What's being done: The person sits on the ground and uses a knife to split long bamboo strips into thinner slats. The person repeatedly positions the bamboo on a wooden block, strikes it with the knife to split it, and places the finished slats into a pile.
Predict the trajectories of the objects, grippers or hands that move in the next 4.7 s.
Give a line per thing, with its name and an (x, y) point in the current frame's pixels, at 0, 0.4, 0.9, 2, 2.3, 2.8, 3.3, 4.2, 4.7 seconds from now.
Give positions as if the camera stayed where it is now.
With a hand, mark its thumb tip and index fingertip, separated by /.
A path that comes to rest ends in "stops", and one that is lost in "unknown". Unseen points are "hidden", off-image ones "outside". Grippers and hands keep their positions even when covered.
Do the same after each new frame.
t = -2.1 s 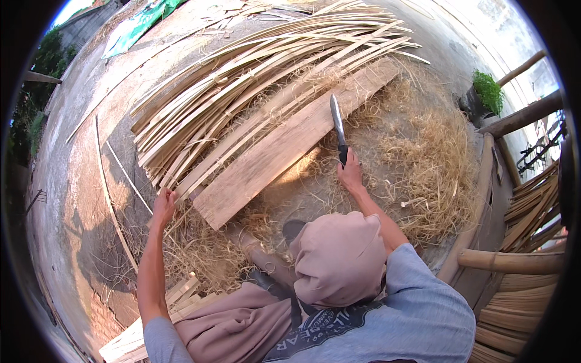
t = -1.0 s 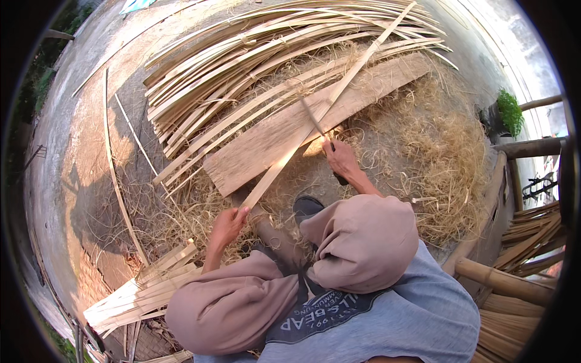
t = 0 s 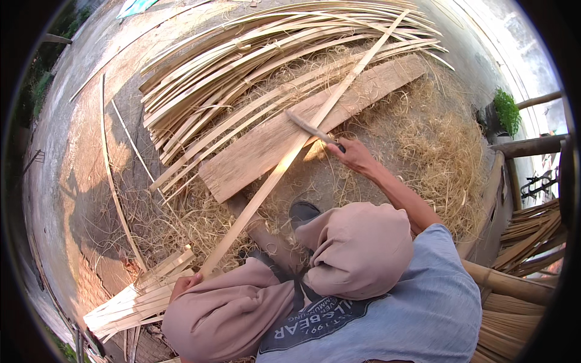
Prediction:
large knife with black handle: (317, 132) (319, 135) (269, 194) (331, 122) (273, 179) (282, 178) (298, 159) (370, 112) (404, 96)
long flat bamboo strip: (310, 128) (305, 133) (322, 127) (308, 132) (313, 129) (312, 127) (307, 133) (309, 130) (316, 128)
left hand: (198, 279)/(199, 295) (178, 299)/(177, 313) (232, 222)/(226, 216) (207, 246)/(198, 242) (234, 214)/(224, 222) (228, 225)/(220, 230) (213, 237)/(209, 255) (197, 255)/(197, 267) (210, 243)/(205, 253)
right hand: (335, 142)/(348, 149) (343, 134)/(355, 142) (290, 201)/(303, 199) (336, 131)/(346, 146) (291, 192)/(307, 191) (313, 168)/(327, 172) (323, 159)/(337, 167) (372, 118)/(376, 135) (394, 100)/(400, 118)

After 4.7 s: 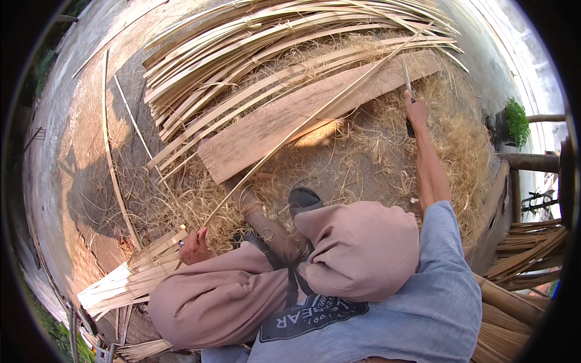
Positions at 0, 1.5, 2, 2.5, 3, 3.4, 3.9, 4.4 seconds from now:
large knife with black handle: (409, 89) (266, 209) (305, 138) (256, 193) (280, 157) (299, 152) (279, 173) (293, 161)
long flat bamboo strip: (316, 114) (313, 112) (325, 100) (322, 104) (315, 107) (313, 109) (313, 110) (316, 106)
left hand: (203, 229)/(197, 239) (247, 122)/(239, 124) (334, 100)/(322, 97) (336, 94)/(331, 95) (350, 112)/(326, 85) (326, 110)/(325, 86) (325, 115)/(324, 87) (332, 103)/(327, 81)
right hand: (399, 92)/(403, 111) (291, 214)/(295, 208) (309, 168)/(308, 168) (272, 217)/(270, 198) (282, 187)/(283, 183) (293, 192)/(295, 181) (290, 202)/(289, 195) (301, 181)/(304, 181)

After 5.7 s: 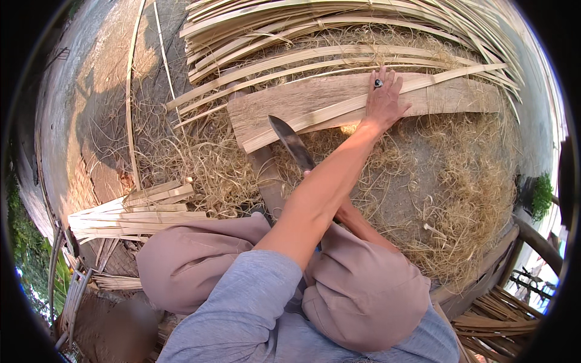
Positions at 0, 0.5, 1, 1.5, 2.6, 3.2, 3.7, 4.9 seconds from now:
large knife with black handle: (299, 152) (341, 131) (346, 128) (280, 176) (295, 157) (284, 158) (289, 155) (330, 134)
left hand: (406, 111)/(397, 80) (386, 100)/(391, 93) (390, 90)/(394, 92) (391, 92)/(393, 92) (391, 89)/(393, 89) (386, 94)/(390, 91) (386, 91)/(389, 86) (393, 93)/(389, 88)
right hand: (304, 183)/(306, 178) (340, 167)/(340, 162) (334, 169)/(335, 165) (295, 203)/(296, 186) (322, 170)/(325, 160) (293, 181)/(296, 180) (290, 176)/(292, 181) (313, 176)/(314, 167)

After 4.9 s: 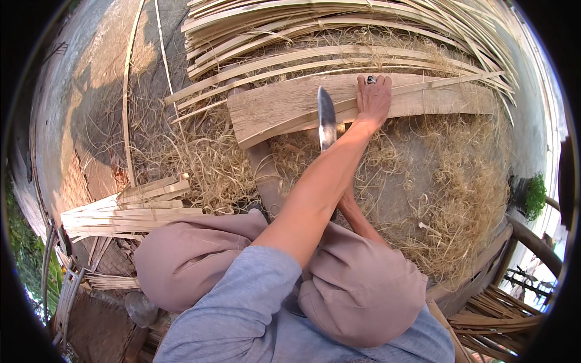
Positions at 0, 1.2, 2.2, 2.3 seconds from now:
large knife with black handle: (327, 132) (278, 169) (331, 136) (334, 133)
right hand: (310, 174)/(310, 166) (297, 187)/(301, 170) (311, 176)/(315, 166) (310, 178)/(314, 166)

